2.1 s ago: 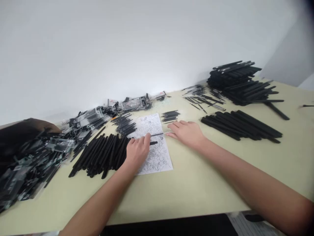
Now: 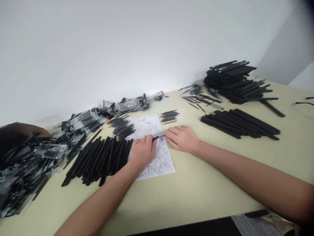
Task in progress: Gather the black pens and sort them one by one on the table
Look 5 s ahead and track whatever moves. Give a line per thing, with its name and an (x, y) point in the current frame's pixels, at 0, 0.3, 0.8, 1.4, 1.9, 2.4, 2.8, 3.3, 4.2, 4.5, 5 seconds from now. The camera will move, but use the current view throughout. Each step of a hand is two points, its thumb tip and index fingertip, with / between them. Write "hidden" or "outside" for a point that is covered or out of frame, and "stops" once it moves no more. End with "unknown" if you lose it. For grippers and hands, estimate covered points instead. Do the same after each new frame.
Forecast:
black pen: (158, 138) (158, 138) (158, 137) (159, 137) (159, 131) (160, 131) (159, 134) (158, 135) (160, 136) (159, 136) (145, 130)
left hand: (155, 141)/(152, 142) (155, 141)/(154, 140) (155, 141)/(154, 137) (154, 141)/(155, 138) (150, 137)/(150, 135) (149, 137)/(151, 137) (151, 138)/(152, 137) (153, 139)/(152, 137) (153, 141)/(154, 138) (153, 140)/(153, 137) (138, 137)/(139, 136)
right hand: (166, 136)/(165, 136) (166, 136)/(164, 135) (169, 135)/(161, 133) (167, 138)/(164, 138) (168, 131)/(168, 125) (168, 128)/(168, 125) (168, 129)/(170, 130) (167, 130)/(172, 134) (167, 130)/(174, 137) (166, 134)/(170, 136) (166, 135)/(166, 133)

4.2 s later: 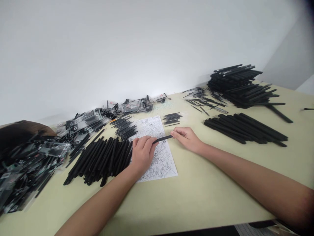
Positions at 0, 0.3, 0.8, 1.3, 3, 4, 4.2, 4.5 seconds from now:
black pen: (162, 138) (162, 138) (147, 132) (85, 144) hidden hidden hidden hidden
bunch of black pens: (234, 129) (234, 129) (234, 129) (234, 129) (234, 129) (191, 137) (180, 141) (177, 142)
left hand: (156, 143)/(156, 140) (156, 142)/(155, 139) (141, 139)/(141, 138) (85, 150)/(86, 149) (113, 150)/(107, 142) (174, 154)/(171, 145) (170, 152)/(169, 143) (168, 152)/(168, 143)
right hand: (170, 133)/(177, 140) (169, 136)/(173, 138) (169, 137)/(169, 135) (167, 140)/(168, 139) unknown

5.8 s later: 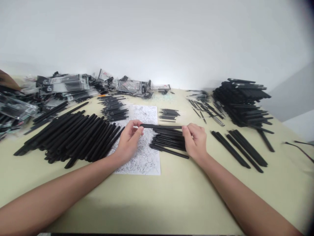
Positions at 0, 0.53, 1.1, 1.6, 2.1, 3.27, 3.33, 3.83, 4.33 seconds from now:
black pen: (162, 127) (164, 131) (167, 133) (157, 135) (158, 137) (167, 135) (166, 136) (166, 137) (164, 133)
left hand: (142, 127)/(141, 126) (142, 129)/(143, 128) (143, 129)/(142, 143) (145, 131)/(136, 149) (154, 139)/(136, 149) (151, 138)/(137, 151) (151, 138)/(137, 151) (149, 137)/(139, 152) (149, 136)/(141, 149)
right hand: (184, 127)/(185, 138) (188, 130)/(186, 138) (189, 132)/(188, 132) unknown

